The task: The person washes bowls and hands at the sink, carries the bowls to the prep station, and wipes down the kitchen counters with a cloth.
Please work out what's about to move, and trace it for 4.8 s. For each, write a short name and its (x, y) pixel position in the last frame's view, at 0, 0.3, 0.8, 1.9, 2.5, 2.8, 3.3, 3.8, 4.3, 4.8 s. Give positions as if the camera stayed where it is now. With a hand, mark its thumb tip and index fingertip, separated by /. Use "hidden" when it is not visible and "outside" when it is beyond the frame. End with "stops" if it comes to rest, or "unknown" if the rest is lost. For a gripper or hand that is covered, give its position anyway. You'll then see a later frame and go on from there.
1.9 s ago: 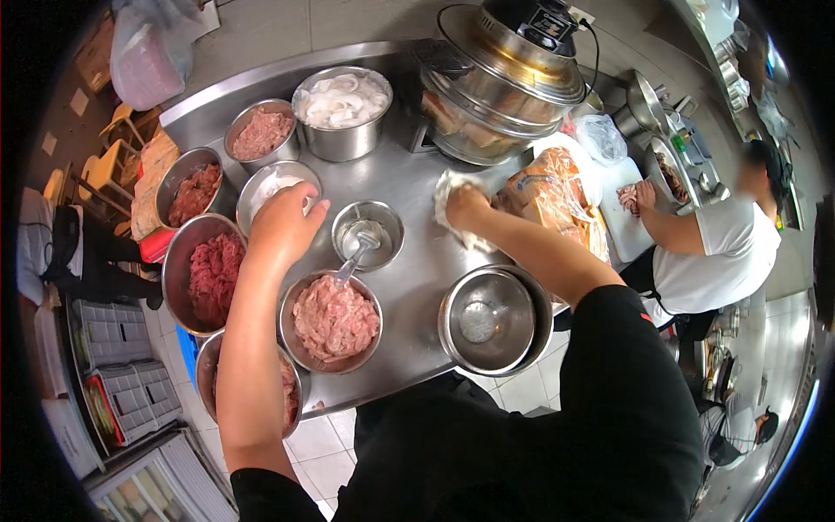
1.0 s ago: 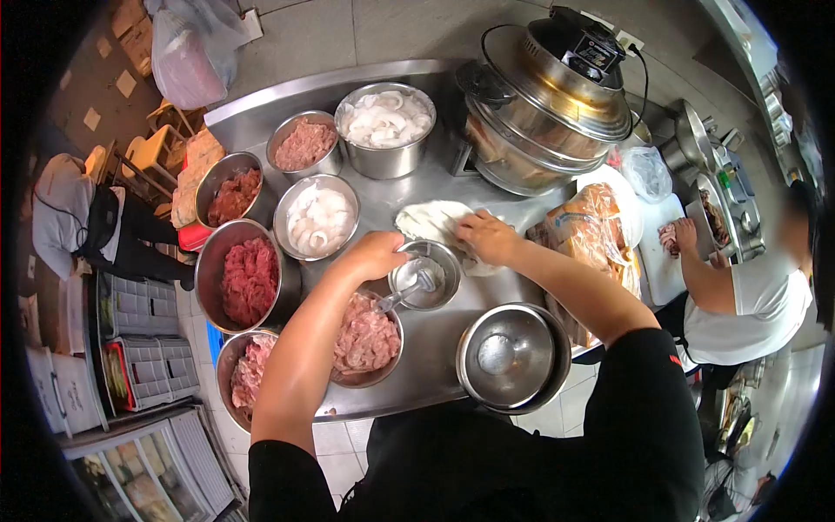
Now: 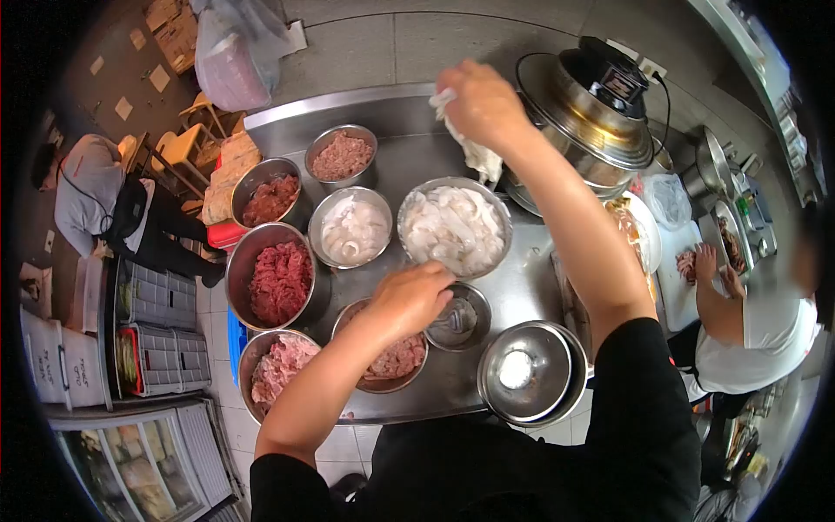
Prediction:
white cleaning cloth: (470, 141) (406, 179) (449, 164) (430, 180) (520, 288) (511, 298) (508, 289) (537, 285) (441, 246) (424, 251)
deep steel pot of white squid: (454, 228) (454, 229) (454, 229) (454, 229) (454, 229) (454, 229) (453, 229) (446, 197) (425, 152) (425, 152)
left hand: (447, 290)/(449, 278) (286, 372)/(286, 343) (223, 409)/(232, 396) (222, 399)/(228, 381) (236, 421)/(241, 399) (315, 343)/(321, 332) (410, 213)/(399, 214) (404, 175)/(401, 180) (380, 200)/(358, 203) (369, 259)/(369, 250)
right hand: (449, 101)/(440, 85) (411, 173)/(398, 153) (446, 168)/(446, 153) (464, 174)/(467, 177) (539, 298)/(542, 300) (534, 298)/(524, 281) (528, 292)/(518, 275) (557, 268)/(553, 260) (441, 245)/(436, 219) (408, 216)/(400, 201)

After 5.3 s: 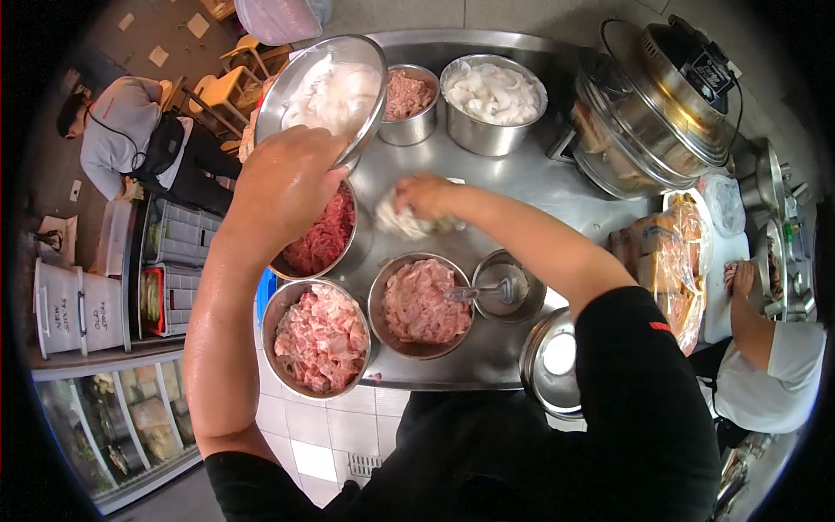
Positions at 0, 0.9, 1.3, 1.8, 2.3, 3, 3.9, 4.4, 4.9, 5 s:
white cleaning cloth: (411, 214) (426, 236) (574, 282) (570, 231) (571, 279) (565, 221) (585, 236) stops
shallow steel bowl of white squid: (321, 102) (367, 130) (444, 162) (437, 169) stops
small steel pot with spoon: (509, 286) (509, 286) (509, 286) (509, 286) (535, 207) (542, 195) stops
convection oven lid with black top: (675, 89) (675, 89) (675, 89) (675, 89) (675, 89) (675, 89) (675, 89) (696, 83) (714, 53) (711, 65)
left hand: (345, 170)/(333, 151) (378, 194)/(374, 186) (444, 209)/(446, 205) (517, 250)/(507, 228) (530, 181)/(515, 175) (563, 284)/(555, 245) (484, 360)/(474, 367) (466, 367)/(463, 368) (452, 370)/(451, 375) (454, 369)/(452, 373)
right hand: (419, 210)/(398, 213) (434, 230)/(413, 231) (582, 276)/(566, 269) (583, 240)/(569, 218) (583, 295)/(575, 281) (574, 224)/(574, 212) (720, 31)/(716, 40) (724, 26)/(725, 29) unknown

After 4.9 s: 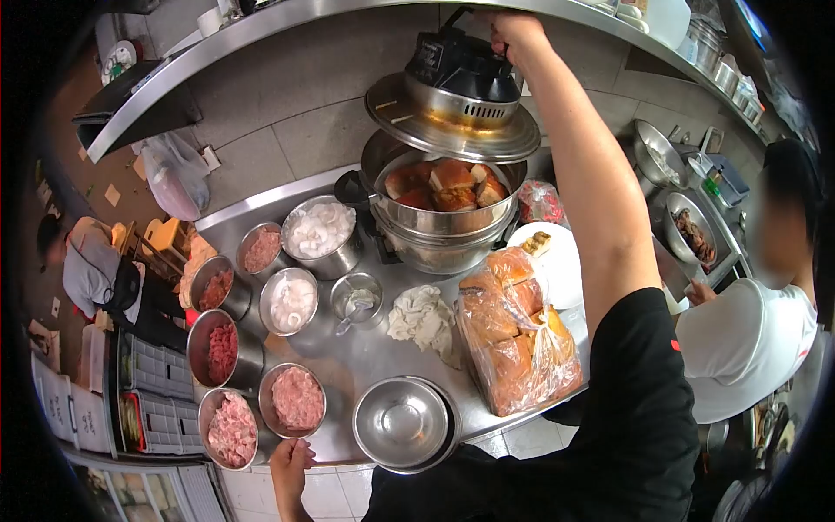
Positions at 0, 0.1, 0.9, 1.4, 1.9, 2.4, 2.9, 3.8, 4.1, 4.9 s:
white cleaning cloth: (421, 318) (421, 318) (421, 318) (421, 318) (405, 320) (375, 360) (420, 323) (423, 386) (431, 435) (452, 424)
stack of empty steel bowls: (404, 423) (404, 423) (404, 423) (404, 423) (404, 428) (348, 456) (315, 470) (310, 457) (359, 396) (386, 374)
convection oven lid with black top: (457, 97) (455, 112) (439, 145) (436, 152) (449, 167) stops
left hand: (299, 437)/(306, 443) (301, 437)/(308, 442) (299, 451)/(306, 456) (329, 440)/(333, 435) (373, 438)/(371, 424) (321, 465)/(321, 446) (292, 481)/(292, 464) (286, 468)/(285, 448) (331, 411)/(336, 395) (359, 392)/(364, 390)
right hand: (484, 17)/(486, 32) (463, 22)/(475, 31) (442, 61)/(458, 63) (428, 88)/(437, 84) (389, 325)/(391, 303) (358, 364)/(350, 348) (406, 337)/(408, 318) (421, 411)/(417, 387) (420, 453)/(413, 434) (447, 449)/(436, 438)

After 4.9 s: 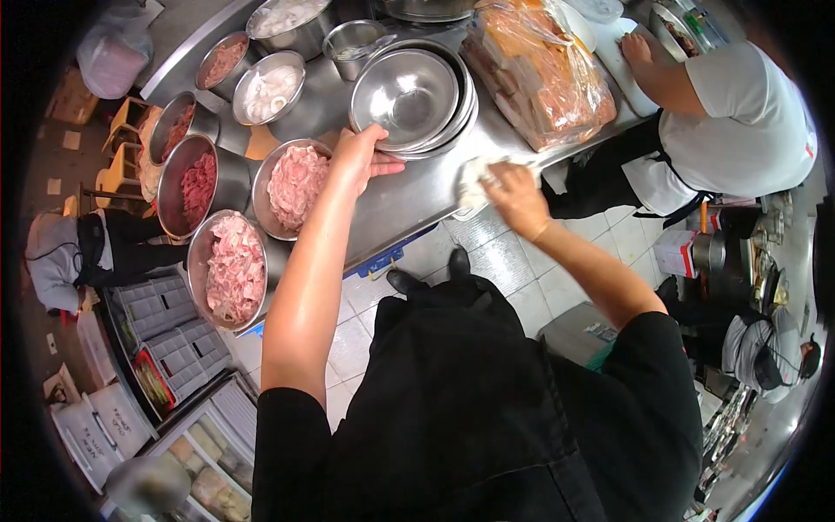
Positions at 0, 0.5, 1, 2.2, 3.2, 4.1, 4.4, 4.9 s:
white cleaning cloth: (485, 180) (404, 221) (361, 217) (356, 243) (592, 307) (586, 322) (596, 294) (608, 292)
steel pot of pink minced meat: (294, 188) (294, 188) (294, 186) (292, 141) (335, 154) stops
stack of empty steel bowls: (412, 100) (437, 94) stops
left hand: (384, 125)/(388, 130) (379, 98)/(369, 126) (261, 159)/(253, 148) (247, 167)/(251, 166) (510, 175)/(498, 179) (506, 164)/(498, 161) (510, 165)/(504, 160) (535, 166)/(528, 165)
right hand: (499, 191)/(484, 177) (411, 247)/(395, 229) (365, 238)/(346, 233) (359, 275)/(346, 279) (597, 292)/(592, 293) (593, 314)/(587, 313) (602, 285)/(596, 282) (618, 282)/(614, 277)

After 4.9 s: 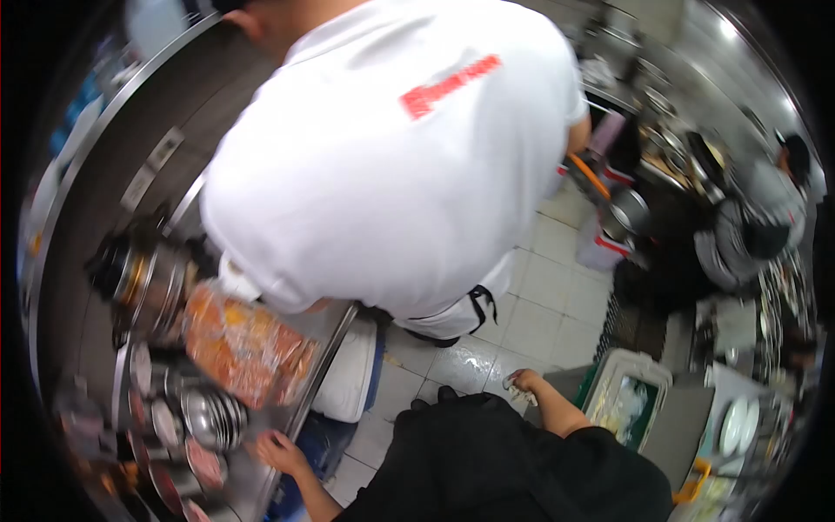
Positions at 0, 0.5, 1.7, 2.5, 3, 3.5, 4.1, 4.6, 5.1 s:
white cleaning cloth: (518, 390) (562, 345) (564, 102) (484, 47) (496, 49) (437, 47) (553, 55) (480, 42) (465, 38)
left hand: (274, 430)/(271, 431) (428, 389)/(424, 390) (419, 165)/(411, 171) (513, 150)/(510, 155) (507, 168)/(507, 175) (489, 149)/(490, 154) (474, 138)/(474, 142) (489, 120)/(489, 124) (500, 90)/(500, 94)
right hand: (514, 381)/(510, 378) (567, 331)/(568, 329) (563, 94)/(560, 89) (484, 45)/(482, 41) (493, 49)/(491, 43) (436, 50)/(433, 48) (554, 53)/(558, 53) (482, 44)/(479, 41) (458, 38)/(459, 34)

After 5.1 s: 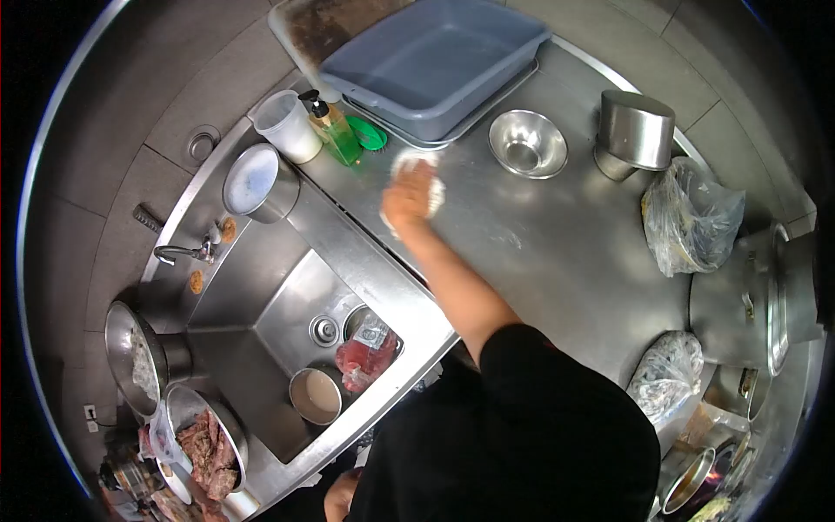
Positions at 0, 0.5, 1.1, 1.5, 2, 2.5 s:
white cleaning cloth: (415, 183) (509, 243) (520, 124) (436, 184) (302, 209) (351, 303)
small empty steel bowl: (527, 144) (527, 144) (410, 237) (304, 369) (304, 424) (300, 472)
left hand: (363, 472)/(366, 469) (472, 175)/(465, 181) (374, 248)/(376, 237) (285, 390)/(284, 383) (295, 449)/(292, 441) (299, 495)/(297, 489)
right hand: (390, 186)/(401, 162) (528, 243)/(525, 224) (514, 116)/(529, 103) (427, 188)/(430, 165) (303, 217)/(292, 207) (355, 295)/(347, 284)

